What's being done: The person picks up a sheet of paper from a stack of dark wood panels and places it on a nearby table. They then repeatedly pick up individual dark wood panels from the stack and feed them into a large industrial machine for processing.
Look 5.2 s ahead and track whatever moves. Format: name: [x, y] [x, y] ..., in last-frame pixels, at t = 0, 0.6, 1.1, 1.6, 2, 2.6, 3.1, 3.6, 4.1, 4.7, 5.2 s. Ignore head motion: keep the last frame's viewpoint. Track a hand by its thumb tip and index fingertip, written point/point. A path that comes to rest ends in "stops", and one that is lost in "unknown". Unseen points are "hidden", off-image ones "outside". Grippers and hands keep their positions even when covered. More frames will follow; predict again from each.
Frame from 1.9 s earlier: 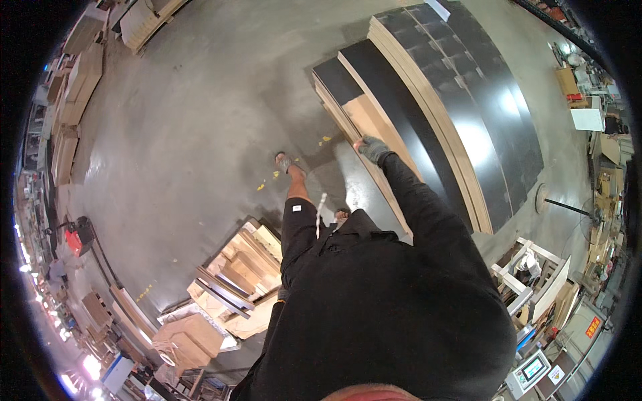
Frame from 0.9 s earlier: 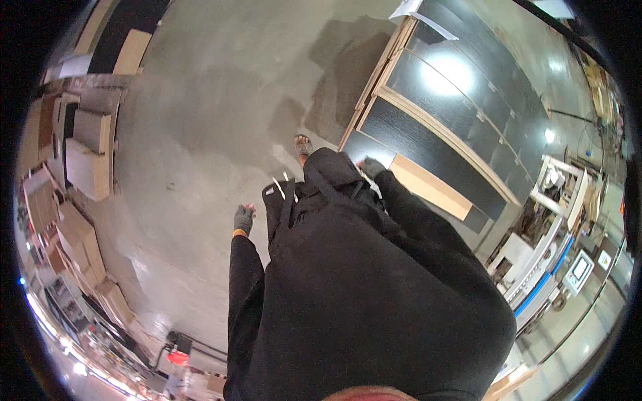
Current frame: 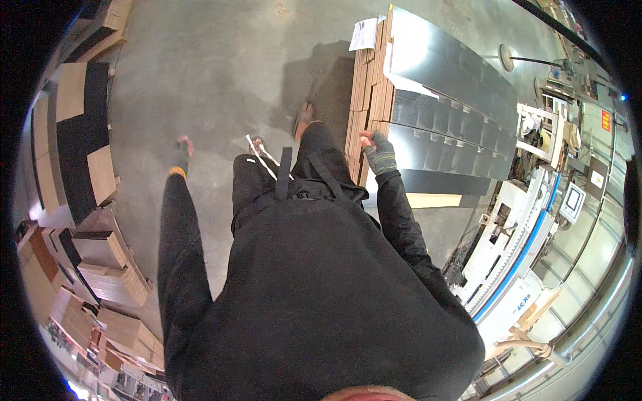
white printed paper sheet: [388, 60] [388, 60] [388, 60] [395, 77] [388, 77] [231, 17] outside outside outside [529, 6] [555, 47]
left hand: [188, 137]/[189, 140] [319, 57]/[315, 55] [369, 81]/[366, 83] [389, 89]/[382, 93] [369, 83]/[367, 85] [199, 23]/[202, 26] outside outside outside outside [550, 36]/[548, 37]
right hand: [364, 139]/[364, 136] [402, 54]/[415, 47] [392, 55]/[401, 46] [395, 56]/[402, 46] [406, 47]/[413, 41] [401, 72]/[415, 75] [387, 29]/[395, 33] outside outside [529, 16]/[526, 17] [555, 59]/[552, 60]

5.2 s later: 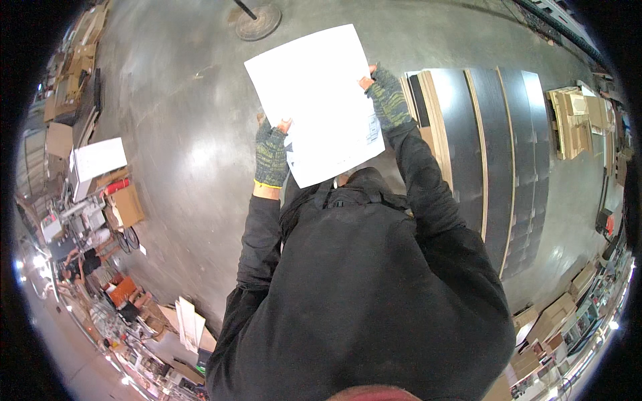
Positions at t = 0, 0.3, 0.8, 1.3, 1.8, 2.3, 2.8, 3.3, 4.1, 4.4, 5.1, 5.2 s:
white printed paper sheet: [316, 103] [346, 28] outside outside outside outside outside outside hidden hidden hidden hidden
left hand: [289, 129]/[294, 124] [299, 33]/[309, 34] outside outside outside unknown
right hand: [361, 85]/[362, 85] [387, 16]/[389, 21] outside outside unknown

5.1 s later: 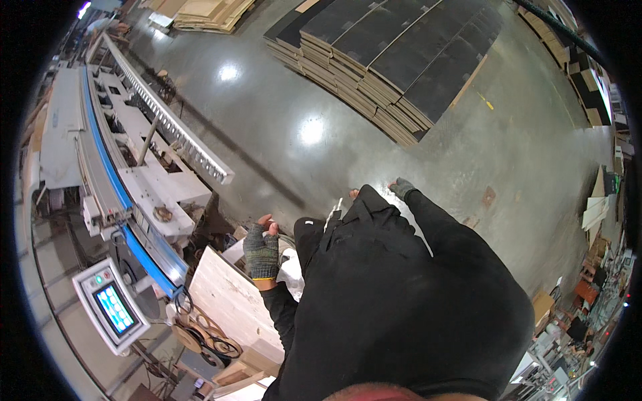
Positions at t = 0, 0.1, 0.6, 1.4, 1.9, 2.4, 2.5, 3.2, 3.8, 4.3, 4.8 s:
bundle of long dark wood panels: [457, 65] [457, 65] [457, 65] [457, 65] [457, 77] [447, 90] [446, 91] [442, 85] [441, 83] [435, 94] [434, 85]
left hand: [275, 224]/[270, 217] [270, 202]/[265, 195] [262, 103]/[260, 97] [343, 91]/[342, 86] [367, 98]/[364, 93] [376, 116]/[374, 111] [379, 118]/[377, 113] [393, 132]/[389, 127] [412, 127]/[408, 131] [363, 167]/[366, 168] [314, 215]/[322, 218]
right hand: [388, 186]/[394, 185] [386, 177]/[389, 177] [389, 170]/[394, 176] [426, 135]/[420, 143] [412, 124]/[430, 128] [416, 130]/[427, 126] [417, 131]/[427, 127] [428, 129]/[428, 133] [429, 147]/[426, 151] [434, 147]/[429, 150] [443, 105]/[434, 107]

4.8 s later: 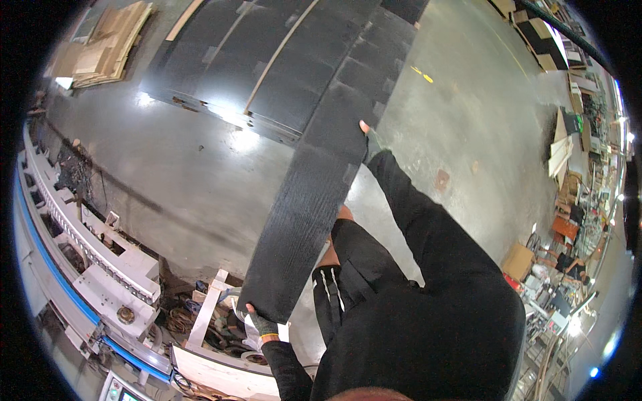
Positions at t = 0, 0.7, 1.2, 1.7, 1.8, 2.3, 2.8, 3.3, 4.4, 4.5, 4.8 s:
bundle of long dark wood panels: [333, 145] [324, 181] [160, 98] [74, 58] [75, 59] [96, 57] [141, 29] [173, 4] [207, 0] [204, 43] [204, 43]
bundle of long dark wood panels: [403, 10] [403, 10] [403, 10] [403, 10] [403, 10] [403, 10] [403, 10] [403, 10] [403, 10] [403, 10] [352, 104]
left hand: [246, 303]/[258, 293] [213, 315]/[216, 305] [130, 298]/[141, 286] [70, 267]/[88, 263] [70, 268]/[86, 263] [70, 235]/[87, 234] [112, 165]/[122, 167] [153, 100]/[164, 111] [166, 128]/[172, 119] [170, 142]/[172, 129] [285, 173]/[287, 175]
right hand: [365, 124]/[356, 124] [405, 141]/[389, 138] [295, 38]/[283, 48] [135, 50]/[142, 62] [129, 54]/[135, 67] [149, 53]/[159, 67] [164, 80]/[176, 73] [197, 108]/[211, 103] [357, 171]/[357, 181] [356, 163]/[355, 173] [352, 149]/[357, 158]

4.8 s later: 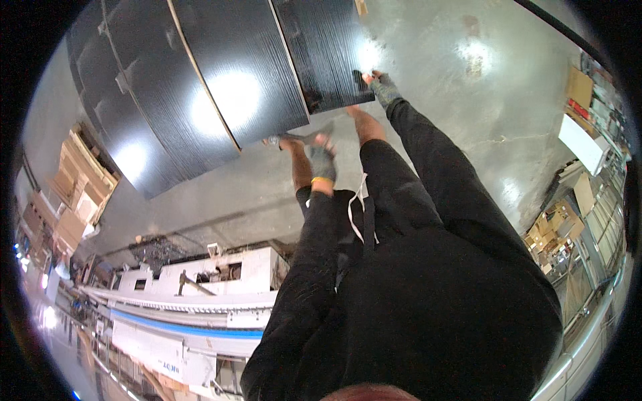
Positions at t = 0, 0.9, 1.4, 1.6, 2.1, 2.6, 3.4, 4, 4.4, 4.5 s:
bundle of long dark wood panels: [326, 50] [337, 58] [351, 42] [339, 7] [325, 17] [350, 83] [381, 148] [367, 229] [240, 289] [218, 285]
left hand: [317, 140]/[321, 136] [340, 93]/[335, 97] [346, 89]/[326, 95] [348, 89]/[335, 94] [351, 144]/[350, 135] [352, 226]/[353, 208] [353, 275]/[353, 258] [335, 305]/[332, 291] [309, 337]/[303, 320] [303, 336]/[299, 318]
right hand: [362, 76]/[373, 72] [362, 65]/[358, 69] [376, 61]/[372, 59] [384, 60]/[377, 63] [382, 126]/[359, 126] [393, 29]/[379, 41] [418, 65]/[394, 63] [453, 179]/[403, 156] [232, 255]/[218, 239] [195, 242]/[191, 229]

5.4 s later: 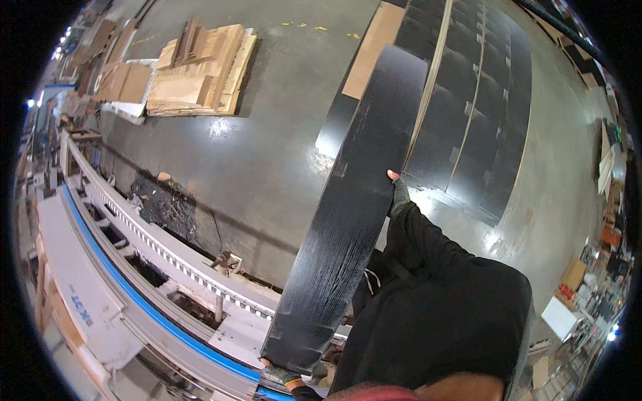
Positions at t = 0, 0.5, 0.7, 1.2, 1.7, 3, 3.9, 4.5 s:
bundle of long dark wood panels: [356, 190] [381, 129] [390, 108] [407, 87] stops
long dark wood panel: hidden hidden hidden hidden hidden [506, 207] [512, 197] [515, 172]
left hand: [261, 361]/[273, 346] [283, 288]/[297, 276] [310, 239]/[318, 229] [350, 170]/[352, 170] [350, 217]/[343, 218] [482, 248]/[474, 247] [484, 209]/[467, 207] [484, 226]/[474, 229]
right hand: [391, 172]/[377, 172] [393, 154]/[414, 130] [378, 166]/[374, 134] [393, 134]/[392, 104] [429, 151]/[429, 135] [492, 223]/[480, 217] [496, 214]/[493, 209] [499, 224]/[495, 222]

